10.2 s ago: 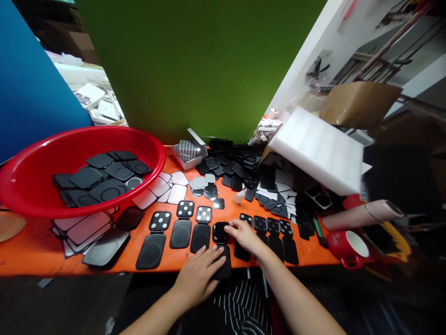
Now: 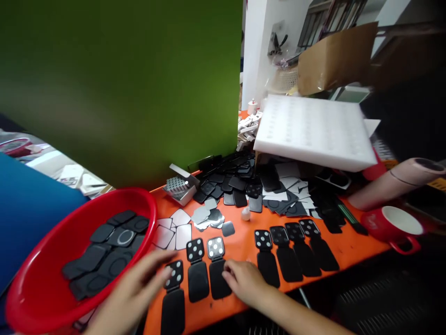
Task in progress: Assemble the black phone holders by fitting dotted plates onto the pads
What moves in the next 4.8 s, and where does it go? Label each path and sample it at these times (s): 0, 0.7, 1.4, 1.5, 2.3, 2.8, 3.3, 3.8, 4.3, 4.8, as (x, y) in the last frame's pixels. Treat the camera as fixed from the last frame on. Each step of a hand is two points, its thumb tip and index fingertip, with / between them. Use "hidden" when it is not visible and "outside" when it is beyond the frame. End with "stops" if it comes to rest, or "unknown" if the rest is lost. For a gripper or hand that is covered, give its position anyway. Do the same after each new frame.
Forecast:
black phone holder with dotted plate: (218, 267) (221, 274) (225, 303) (227, 305) (229, 295) stops
black phone holder with dotted plate: (197, 270) (197, 270) (197, 270) (197, 270) (197, 270) (203, 281) (210, 297) (203, 284) stops
black phone holder with dotted plate: (174, 297) (174, 297) (174, 297) (174, 297) (174, 297) (174, 297) (174, 297) (174, 297) (182, 308) (183, 317)
left hand: (174, 275)/(175, 258) (233, 319)/(231, 286) (229, 305)/(229, 296) (230, 308)/(230, 299) (216, 306)/(214, 284) (211, 319)/(200, 289) (212, 311)/(212, 298) (178, 322)/(163, 303) (178, 325)/(174, 314) (177, 328)/(180, 313)
right hand: (226, 274)/(226, 275) (207, 252)/(213, 236) (219, 281)/(224, 274) (219, 276)/(223, 273) (216, 266)/(220, 256) (196, 274)/(199, 262) (202, 282)/(208, 278) (194, 267)/(195, 257) (174, 295)/(176, 277) (171, 303)/(177, 297)

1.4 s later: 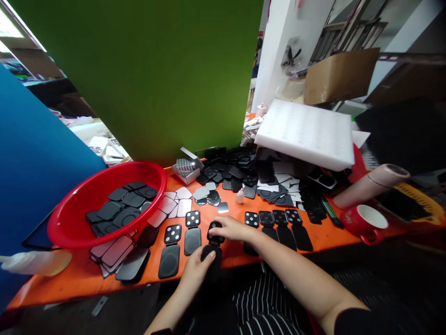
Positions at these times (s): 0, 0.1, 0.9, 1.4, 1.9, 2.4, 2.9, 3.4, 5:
black phone holder with dotted plate: (192, 233) (192, 233) (192, 233) (196, 238) (201, 247) (197, 240) stops
black phone holder with dotted plate: (171, 251) (171, 251) (171, 251) (171, 251) (171, 251) (171, 251) (177, 257) (178, 259) (186, 245)
left hand: (216, 252)/(217, 250) (216, 252)/(217, 250) (206, 252)/(205, 239) (200, 261)/(194, 240) (202, 254)/(203, 249) (175, 260)/(164, 246) (174, 262)/(171, 258) (175, 258)/(177, 254) (187, 251)/(183, 244)
right hand: (211, 233)/(215, 231) (211, 229)/(214, 230) (209, 227)/(213, 222) (192, 228)/(195, 223) (197, 232)/(202, 233) (191, 225)/(193, 220) (173, 241)/(175, 231) (172, 241)/(176, 241) unknown

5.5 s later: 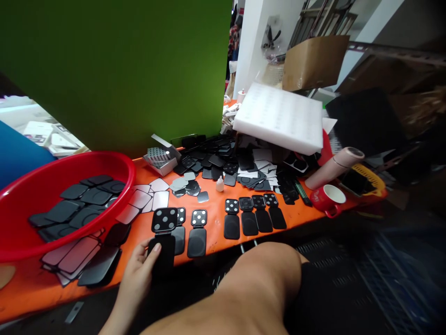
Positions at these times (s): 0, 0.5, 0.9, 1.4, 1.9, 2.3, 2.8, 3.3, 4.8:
black phone holder with dotted plate: (163, 239) (158, 244) (150, 245) (152, 240) (181, 253) (187, 254) (189, 254) (144, 246) (159, 247)
left hand: (162, 244)/(159, 237) (150, 247)/(148, 237) (119, 250)/(111, 238) (157, 244)/(145, 232) (181, 257)/(185, 250) (188, 258)/(185, 249) (190, 259)/(184, 249) (151, 243)/(146, 243) (164, 246)/(162, 242)

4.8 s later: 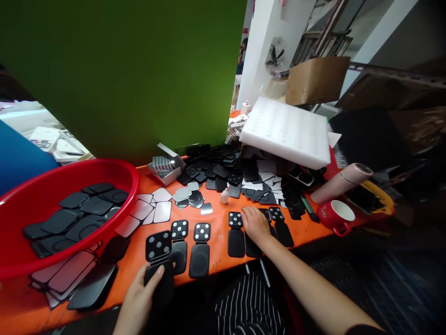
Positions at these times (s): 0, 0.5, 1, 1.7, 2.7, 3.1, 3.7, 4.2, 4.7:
black phone holder with dotted plate: (160, 265) (166, 259) (172, 263) (181, 261) (193, 268) (194, 268) (197, 268) stops
left hand: (166, 265)/(163, 259) (172, 259)/(171, 254) (176, 270)/(173, 255) (181, 264)/(181, 256) (190, 270)/(197, 264) (190, 271)/(197, 265) stops
right hand: (242, 214)/(243, 211) (238, 228)/(243, 213) (212, 248)/(206, 249) (193, 266)/(196, 277) (205, 239)/(205, 252) (206, 241)/(208, 254) (209, 240)/(210, 253) (210, 238)/(209, 253) (210, 242)/(211, 256)

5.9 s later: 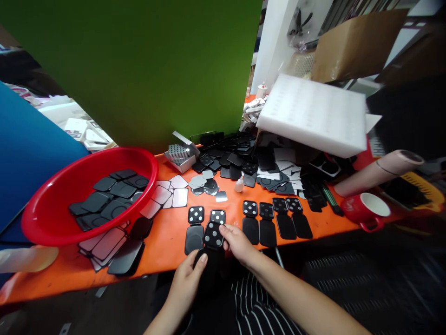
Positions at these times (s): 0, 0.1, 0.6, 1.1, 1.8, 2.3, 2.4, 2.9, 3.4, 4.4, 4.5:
black phone holder with dotted plate: (218, 218) (218, 218) (218, 218) (217, 236) (219, 245) (219, 241) (219, 242) (226, 256) (224, 262) (200, 244) (203, 242)
black phone holder with dotted plate: (210, 253) (209, 255) (171, 237) stops
left hand: (208, 256)/(213, 250) (206, 258)/(211, 253) (172, 237)/(164, 228) (216, 257)/(216, 237) (217, 253)/(218, 245) (218, 250)/(217, 244) (218, 250)/(218, 246) (224, 264)/(227, 250) (226, 270)/(230, 253) (208, 241)/(209, 232) (207, 243)/(208, 231)
right hand: (221, 226)/(222, 241) (219, 230)/(221, 244) (215, 222)/(220, 209) (218, 221)/(223, 217) (223, 221)/(222, 224) (223, 220)/(223, 222) (225, 215)/(225, 223) (220, 212)/(218, 223) (213, 218)/(202, 243) (216, 256)/(204, 240) (213, 265)/(200, 248)

